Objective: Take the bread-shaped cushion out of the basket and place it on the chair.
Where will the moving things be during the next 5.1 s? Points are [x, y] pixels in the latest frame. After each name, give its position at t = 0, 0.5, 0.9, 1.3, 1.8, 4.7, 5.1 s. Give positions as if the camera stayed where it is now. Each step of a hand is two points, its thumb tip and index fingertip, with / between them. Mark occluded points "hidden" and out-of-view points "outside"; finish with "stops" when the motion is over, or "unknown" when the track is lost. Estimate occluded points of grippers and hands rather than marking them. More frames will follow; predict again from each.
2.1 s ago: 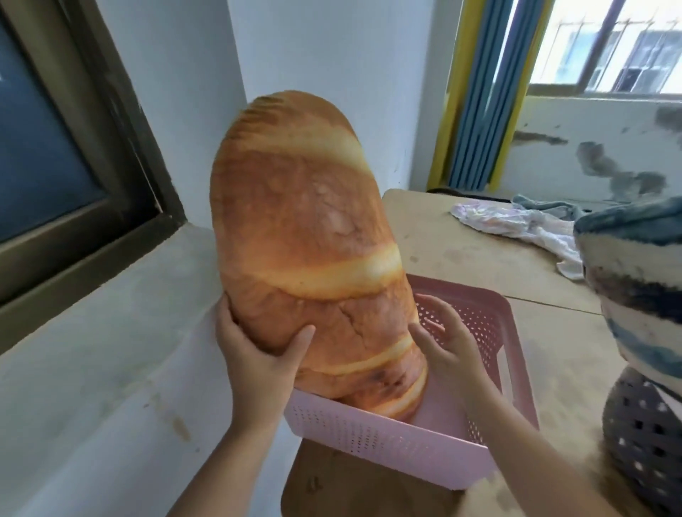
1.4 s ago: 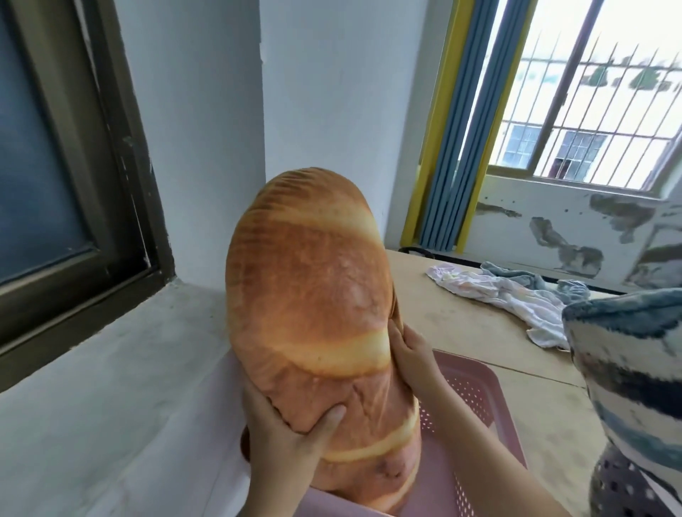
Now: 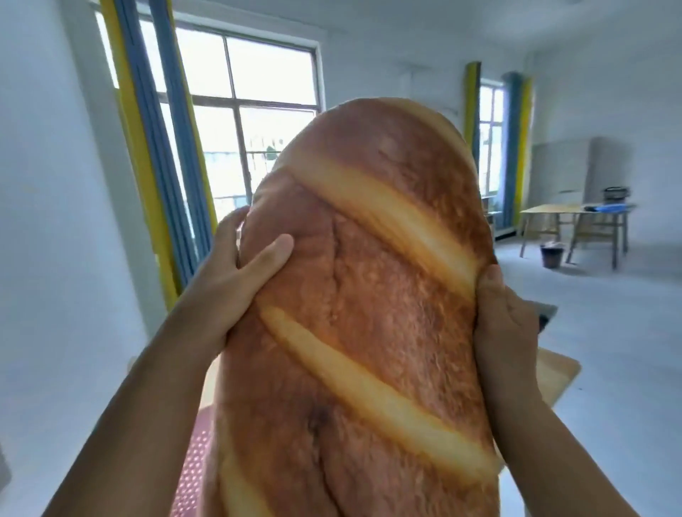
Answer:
bread-shaped cushion: [360, 357] outside outside outside outside outside outside
left hand: [311, 239]/[271, 195] outside outside outside outside outside outside
right hand: [487, 258]/[477, 313] outside unknown

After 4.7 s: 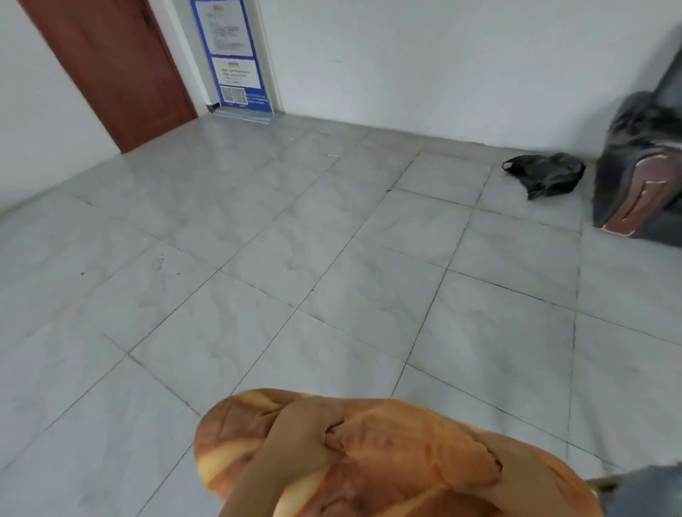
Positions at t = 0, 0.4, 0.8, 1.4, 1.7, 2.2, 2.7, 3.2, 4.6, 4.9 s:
bread-shaped cushion: [394, 469] [481, 274] [598, 163] outside outside outside outside outside hidden hidden
left hand: [348, 456]/[319, 435] [448, 250]/[447, 233] [554, 173]/[554, 156] outside outside outside outside outside unknown
right hand: outside [654, 426]/[662, 417] [624, 194]/[648, 192] outside outside outside outside outside unknown

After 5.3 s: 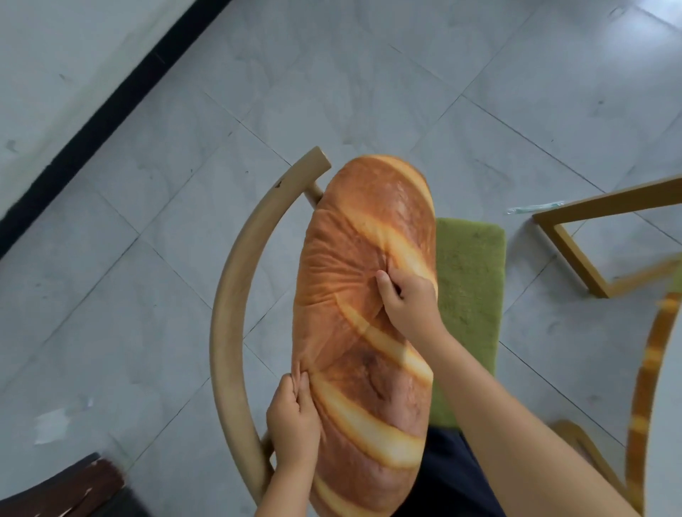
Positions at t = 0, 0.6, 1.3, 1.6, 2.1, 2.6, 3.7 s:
bread-shaped cushion: [365, 333] [365, 316] [369, 310] [366, 303] [359, 306] [397, 271] [397, 271]
left hand: [300, 372]/[307, 403] [304, 361]/[297, 365] [323, 458]/[285, 393] [378, 433]/[316, 383] [358, 416]/[314, 369] outside outside
right hand: [378, 270]/[399, 298] [367, 278]/[380, 302] [324, 351]/[341, 306] [355, 283]/[375, 225] [355, 276]/[384, 228] outside outside

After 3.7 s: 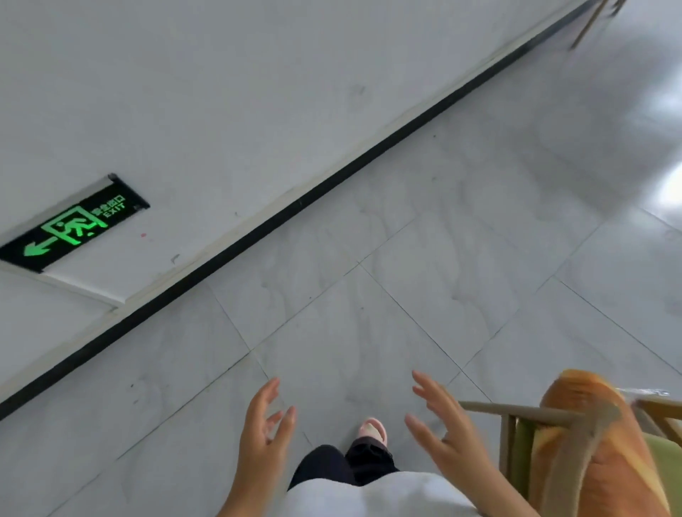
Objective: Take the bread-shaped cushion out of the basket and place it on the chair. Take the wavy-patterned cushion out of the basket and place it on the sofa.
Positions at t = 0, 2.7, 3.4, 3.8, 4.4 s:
left hand: [294, 413]/[283, 379] outside outside outside outside
right hand: [390, 424]/[410, 375] outside outside outside outside

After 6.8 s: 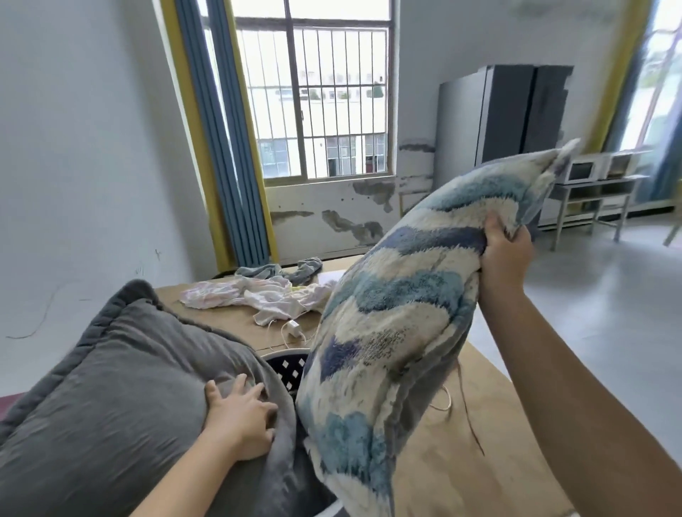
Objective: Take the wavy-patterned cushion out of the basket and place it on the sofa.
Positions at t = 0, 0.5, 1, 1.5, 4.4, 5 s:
wavy-patterned cushion with gray back: [405, 309] [531, 318] outside outside hidden hidden
wavy-patterned cushion with gray back: [144, 421] [199, 433] [278, 429] [278, 429] hidden hidden
left hand: [276, 423]/[280, 401] [294, 425]/[287, 408] [520, 341]/[446, 324] [599, 470]/[572, 477] unknown
right hand: [490, 213]/[491, 215] [606, 176]/[611, 181] [635, 191]/[648, 192] [645, 327]/outside unknown

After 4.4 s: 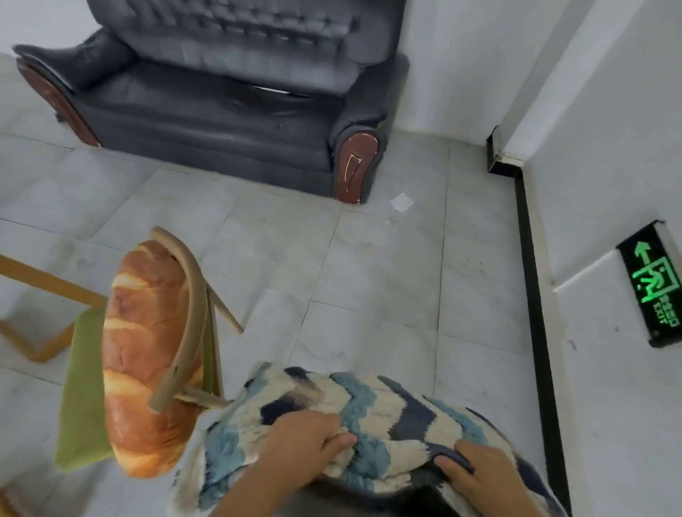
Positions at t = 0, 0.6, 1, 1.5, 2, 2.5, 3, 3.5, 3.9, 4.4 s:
wavy-patterned cushion with gray back: [368, 442] [320, 146] [271, 88] [264, 43] [283, 28] [285, 95] [288, 74] [299, 81] [304, 92] [304, 92]
left hand: [366, 431]/[332, 451] [290, 165]/[287, 173] [258, 87]/[248, 95] [246, 41]/[237, 50] [266, 26]/[257, 41] [267, 88]/[254, 86] [262, 71]/[260, 73] [271, 77]/[269, 77] [292, 84]/[290, 88] [274, 99]/[270, 96]
right hand: [420, 451]/[449, 474] [321, 118]/[341, 138] [279, 81]/[299, 89] [265, 40]/[281, 45] [288, 26]/[296, 33] [305, 92]/[322, 97] [322, 75]/[319, 68] [321, 81]/[334, 82] [302, 89]/[307, 90] [319, 83]/[329, 87]

